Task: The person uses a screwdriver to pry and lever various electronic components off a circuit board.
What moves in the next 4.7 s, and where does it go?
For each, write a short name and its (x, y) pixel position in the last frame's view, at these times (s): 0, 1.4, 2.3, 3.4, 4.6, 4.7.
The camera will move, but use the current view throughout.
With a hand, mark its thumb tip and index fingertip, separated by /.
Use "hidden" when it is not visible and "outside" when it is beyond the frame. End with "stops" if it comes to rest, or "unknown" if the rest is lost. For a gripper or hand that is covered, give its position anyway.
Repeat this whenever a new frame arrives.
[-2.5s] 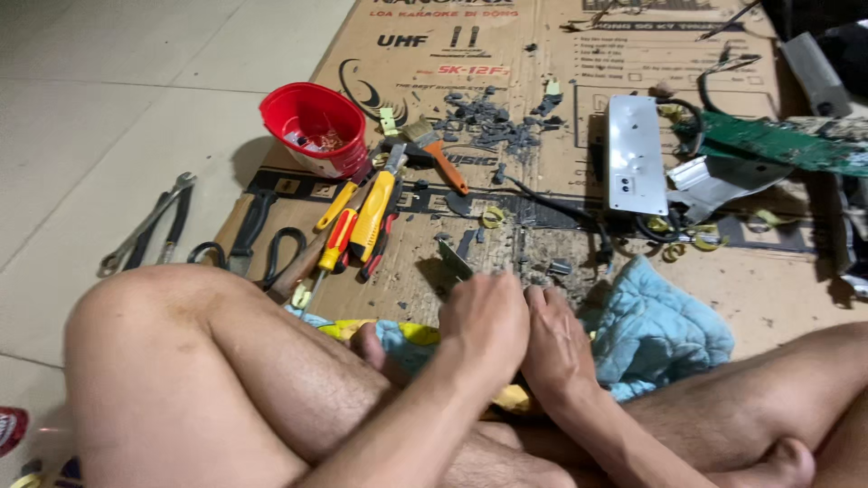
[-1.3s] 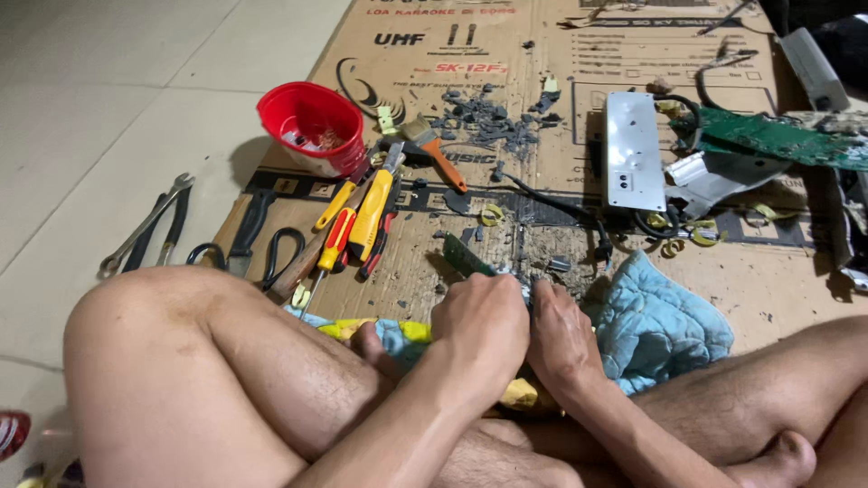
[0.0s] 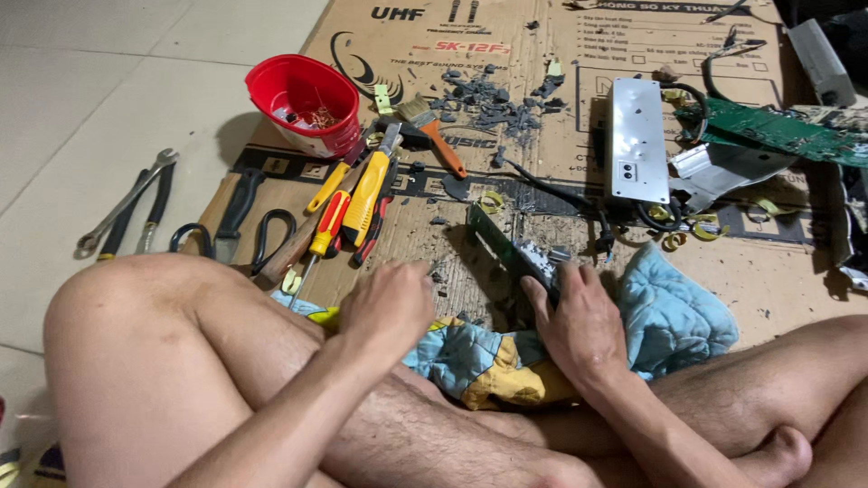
narrow green circuit board with heatsink: (513, 255) (517, 258) (520, 252) (522, 249) (522, 245) (527, 227)
left hand: (426, 292)/(434, 296) (497, 325)/(504, 312) (486, 329)/(499, 319) (502, 373)/(500, 286) (511, 301)/(512, 274) (521, 263)/(528, 280)
right hand: (527, 281)/(556, 284) (497, 329)/(528, 245) (490, 310)/(537, 240) (493, 311)/(538, 246) (492, 303)/(538, 249) (497, 306)/(533, 266)

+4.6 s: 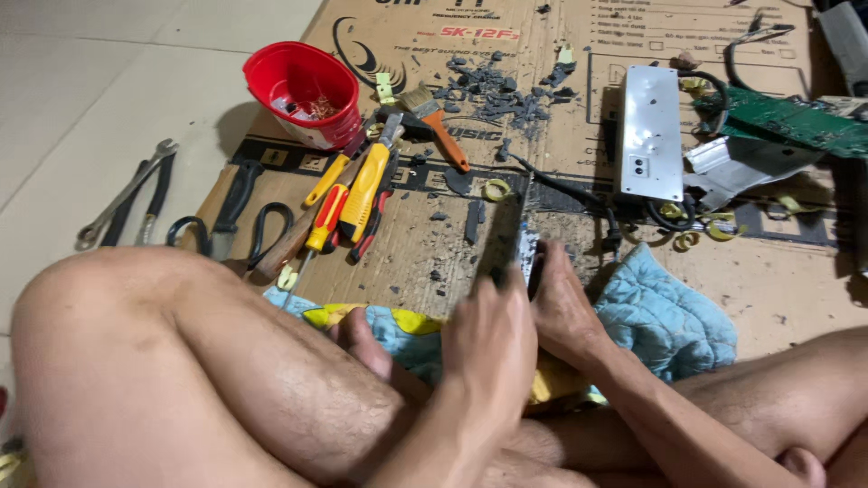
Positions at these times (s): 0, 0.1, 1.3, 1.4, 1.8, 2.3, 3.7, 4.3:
narrow green circuit board with heatsink: (523, 244) (529, 226) (519, 247) (519, 246) (519, 245) (523, 248) (525, 200) (524, 247)
left hand: (508, 305)/(511, 277) (520, 265)/(527, 283) (506, 325)/(498, 279) (504, 330)/(502, 285) (505, 311)/(500, 280) (514, 303)/(515, 278) (549, 254)/(538, 259) (504, 286)/(515, 272)
right hand: (491, 305)/(540, 248) (496, 308)/(534, 266) (491, 299)/(539, 241) (497, 286)/(534, 247) (500, 295)/(534, 253) (500, 300)/(539, 239) (500, 289)/(526, 252) (496, 296)/(535, 233)

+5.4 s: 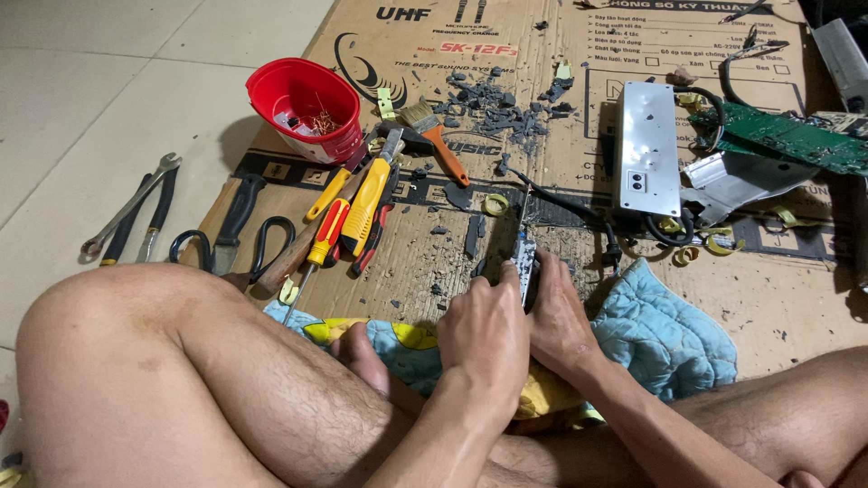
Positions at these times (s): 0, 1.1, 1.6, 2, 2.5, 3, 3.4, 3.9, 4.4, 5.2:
narrow green circuit board with heatsink: (525, 255) (529, 254) (519, 260) (523, 256) (516, 251) (506, 251) (510, 251) (510, 254) (507, 262) (495, 276)
amber-handled screwdriver: (477, 268) hidden (403, 277) (436, 289) (435, 287) (432, 344) stops
yellow-handled scraper knife: (340, 179) (340, 179) (340, 179) (340, 179) (340, 179) (340, 179) (338, 180) (338, 184) (340, 178) (409, 269)
left hand: (514, 312)/(502, 267) (513, 263)/(526, 255) (407, 296)/(412, 284) (435, 311)/(435, 302) (436, 310)/(434, 298) (394, 251)/(399, 265) (331, 195)/(330, 195) (322, 199)/(323, 200) (314, 192)/(302, 210) (418, 270)/(432, 285)
right hand: (495, 312)/(534, 247) (497, 320)/(532, 252) (473, 316)/(536, 248) (497, 294)/(534, 292) (501, 298)/(535, 270) (524, 303)/(543, 288) (523, 310)/(550, 291) (531, 317)/(546, 283) (535, 324)/(554, 294) (502, 313)/(540, 312)

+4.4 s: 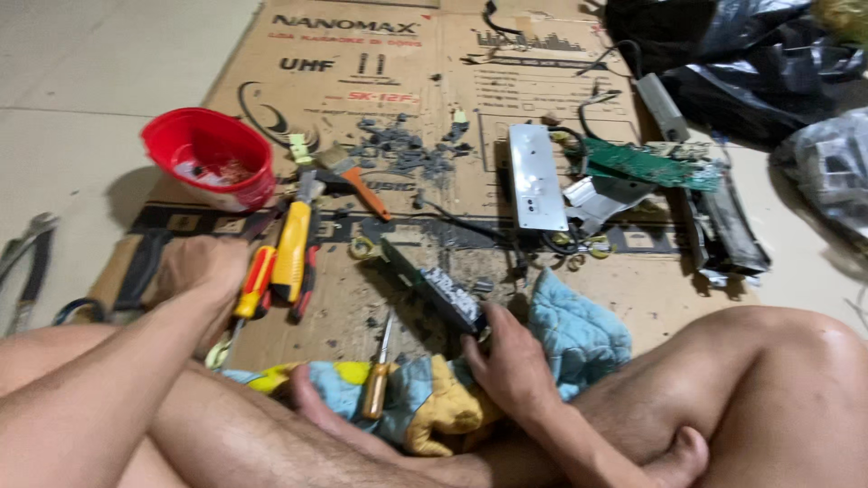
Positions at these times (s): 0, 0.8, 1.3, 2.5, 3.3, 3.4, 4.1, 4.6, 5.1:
narrow green circuit board with heatsink: (435, 287) (426, 302) (430, 300) (431, 301) (427, 306) (426, 300) (425, 302) (427, 309) (414, 314)
yellow-handled scraper knife: (258, 225) (343, 308) (340, 306) (336, 302) (400, 303) (415, 319) (327, 326) (341, 332) (359, 382)
left hand: (231, 242)/(217, 262) (353, 306)/(368, 319) (408, 291)/(380, 305) (401, 289)/(371, 302) (407, 298)/(383, 331) (431, 307)/(402, 341) (398, 296)/(384, 295) (396, 296)/(392, 315) (394, 316)/(388, 335)
right hand: (468, 341)/(480, 311) (437, 336)/(470, 330) (440, 333)/(469, 328) (446, 336)/(471, 330) (440, 338)/(468, 332) (441, 337)/(469, 332) (441, 337)/(470, 329) (438, 341)/(464, 330) (460, 356)/(454, 329)

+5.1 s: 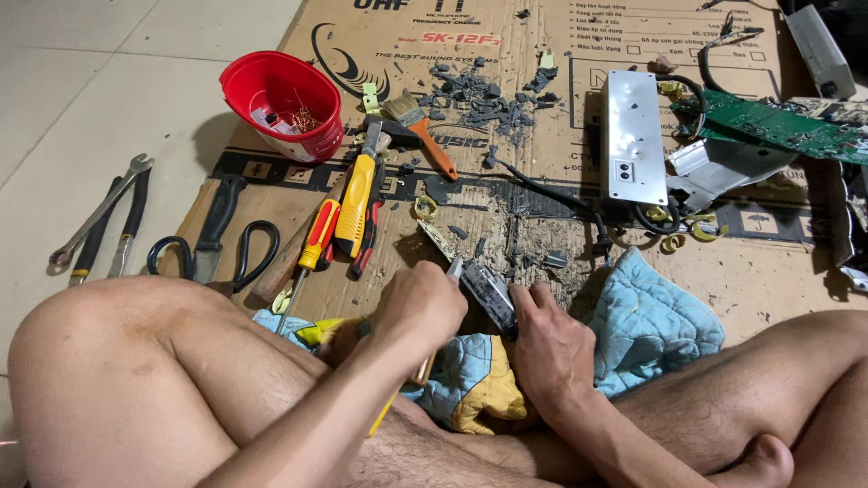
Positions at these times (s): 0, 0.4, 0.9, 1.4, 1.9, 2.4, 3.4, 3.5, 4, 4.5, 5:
narrow green circuit board with heatsink: (475, 281) (473, 280) (473, 278) (471, 277) (475, 281) (484, 269) (488, 294) stops
yellow-handled scraper knife: (414, 346) (411, 351) (438, 362) (414, 353) (442, 269) (462, 376) (372, 233) (371, 235) (376, 235) stops
left hand: (455, 283)/(447, 301) (456, 283)/(460, 302) (465, 282)/(472, 303) (453, 282)/(456, 313) (444, 271)/(442, 302) (476, 294)/(478, 307) (461, 256)/(447, 263) (460, 259)/(448, 263) (468, 266)/(445, 278) (476, 258)/(453, 266) (476, 268)/(454, 274)
right hand: (520, 331)/(516, 302) (538, 330)/(517, 300) (521, 321)/(515, 302) (531, 322)/(516, 297) (506, 335)/(519, 301) (507, 328)/(523, 299) (487, 312)/(508, 286) stops

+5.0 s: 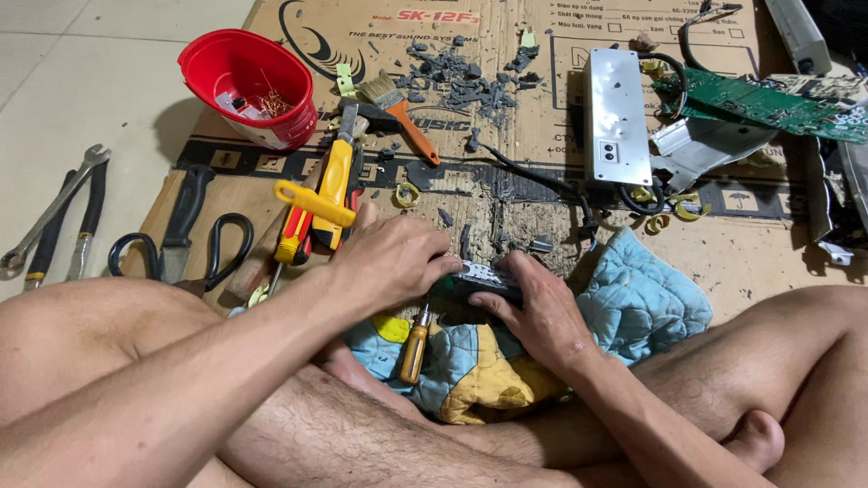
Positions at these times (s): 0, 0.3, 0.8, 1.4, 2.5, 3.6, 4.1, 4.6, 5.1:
yellow-handled scraper knife: (357, 220) (353, 223) (358, 215) (332, 224) (370, 327) (372, 326) (357, 326) (366, 333) (373, 328)
left hand: (460, 256)/(437, 263) (460, 251)/(438, 260) (458, 258)/(436, 262) (433, 259)/(413, 258) (468, 265)/(448, 274) (451, 275)/(453, 286) (450, 286)/(447, 294) (458, 285)/(457, 280) (465, 291)/(465, 294)
right hand: (473, 299)/(495, 269) (473, 297)/(495, 270) (471, 299)/(496, 270) (470, 298)/(497, 272) (491, 313)/(520, 305) (491, 313)/(519, 303) stops

